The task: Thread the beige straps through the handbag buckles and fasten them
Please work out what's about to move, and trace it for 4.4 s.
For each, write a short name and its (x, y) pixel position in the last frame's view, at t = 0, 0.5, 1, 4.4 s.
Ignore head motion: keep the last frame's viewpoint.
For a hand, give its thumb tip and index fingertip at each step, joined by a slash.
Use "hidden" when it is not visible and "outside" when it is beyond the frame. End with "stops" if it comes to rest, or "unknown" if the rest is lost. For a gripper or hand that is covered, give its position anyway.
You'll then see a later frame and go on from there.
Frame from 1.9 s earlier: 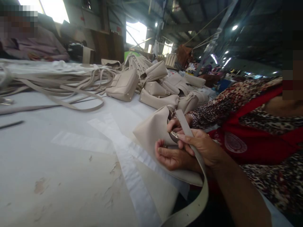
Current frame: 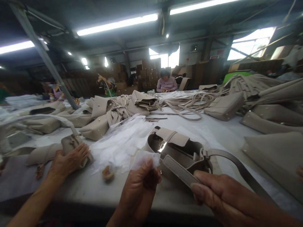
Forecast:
beige leather strap: (195, 183) (197, 191) (194, 192) (219, 181)
translucent white strap sleeve: (144, 160) (141, 171) (141, 171) hidden
left hand: (152, 159)/(151, 164) (148, 170)/(148, 173) (146, 169)/(145, 172) unknown
right hand: (189, 188)/(197, 205) (186, 194)/(197, 211) (183, 192)/(196, 214) (265, 188)/(249, 172)

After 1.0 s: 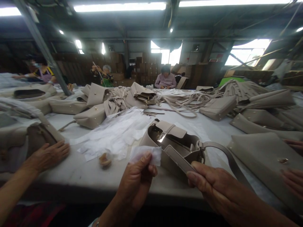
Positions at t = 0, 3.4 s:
beige leather strap: (193, 174) (209, 171)
right hand: (185, 173)/(194, 191) (246, 177)/(234, 164)

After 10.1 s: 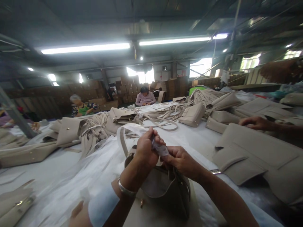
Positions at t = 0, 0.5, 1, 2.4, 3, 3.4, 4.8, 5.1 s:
beige leather strap: (132, 127) (129, 132) (127, 135) (125, 127) (140, 153) (143, 165) (110, 151) (117, 152)
translucent white strap sleeve: (159, 148) (156, 145) (154, 147) (115, 131) (96, 151) (109, 156) (156, 177) (170, 179)
right hand: (161, 153)/(163, 159) (166, 157)/(163, 157) (165, 157)/(166, 160) (120, 136)/(129, 135) (150, 163)/(154, 152) (151, 172)/(157, 165) (111, 161)/(125, 159) (114, 162)/(126, 166)

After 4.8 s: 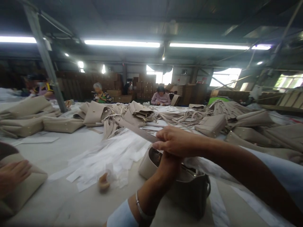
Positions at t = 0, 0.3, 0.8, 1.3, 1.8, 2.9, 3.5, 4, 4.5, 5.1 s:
beige handbag with gold buckle: (180, 183) (180, 183) (180, 183) (180, 183) (176, 177) (175, 173) (177, 175) (174, 174) (176, 178) (178, 184)
beige leather strap: (151, 137) (159, 140) (169, 146) (156, 134) (182, 147) (174, 136) (171, 140) (184, 121) (163, 134) (176, 138)
translucent white strap sleeve: (208, 166) (227, 170) (242, 184) (225, 184) (225, 191) (216, 178) (216, 176) (226, 168) (202, 191) (227, 203)
left hand: (190, 150)/(182, 142) (144, 131)/(153, 135) (157, 130)/(159, 135) (152, 126)/(155, 133) (162, 161)/(160, 170) (148, 141)/(145, 139) (152, 142)/(152, 143) (152, 132)/(149, 141) unknown
right hand: (154, 145)/(166, 147) (159, 147)/(167, 153) (187, 158)/(180, 149) (160, 138)/(163, 146) (178, 158)/(174, 152) (172, 137)/(171, 140) (170, 142)/(170, 148) (177, 119)/(174, 122) (153, 143)/(155, 135) (168, 154)/(170, 146)

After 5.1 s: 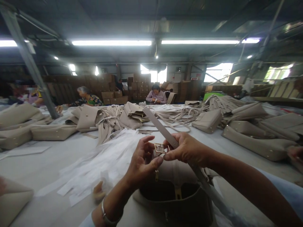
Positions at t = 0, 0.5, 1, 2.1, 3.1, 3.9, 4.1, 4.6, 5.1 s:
beige handbag with gold buckle: (175, 192) (174, 194) (170, 192) (169, 188) (164, 195) (169, 190) (172, 190) stops
beige leather strap: (171, 140) (171, 141) (172, 137) (185, 161) (172, 168) (155, 146) (154, 145) (154, 142) (161, 141)
translucent white strap sleeve: (230, 211) (250, 212) (232, 197) hidden (231, 172) (245, 199) (259, 201) (235, 172) (239, 162)
left hand: (163, 156)/(154, 138) (164, 159)/(163, 150) (155, 159)/(154, 144) (140, 146)/(142, 139) (142, 155)/(142, 145) (156, 147)/(158, 135) (147, 136)/(154, 139) (132, 129)/(130, 132) (122, 132)/(119, 137)
right hand: (163, 158)/(165, 149) (168, 164)/(168, 153) (166, 153)/(170, 151) (184, 159)/(191, 176) (170, 164)/(171, 178) (155, 156)/(151, 145) (156, 154)/(154, 150) (171, 160)/(164, 152) (209, 161)/(207, 158)

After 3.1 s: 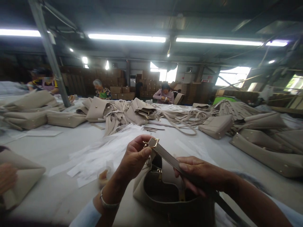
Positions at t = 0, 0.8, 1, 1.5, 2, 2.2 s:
beige handbag with gold buckle: (170, 192) (175, 188) (178, 189) stops
beige leather strap: (180, 168) (166, 143) (164, 142) (164, 140) (171, 139) (175, 139)
translucent white strap sleeve: (246, 180) (262, 209) (277, 214) (251, 181) (257, 171) (258, 170)
left hand: (153, 150)/(152, 141) (166, 145)/(168, 134) (158, 133)/(163, 137) (143, 124)/(140, 127) (132, 127)/(130, 130) (132, 126)/(129, 131)
right hand: (178, 163)/(178, 177) (166, 152)/(161, 142) (166, 152)/(163, 148) (180, 160)/(173, 150) (221, 166)/(219, 163) (235, 168)/(234, 165)

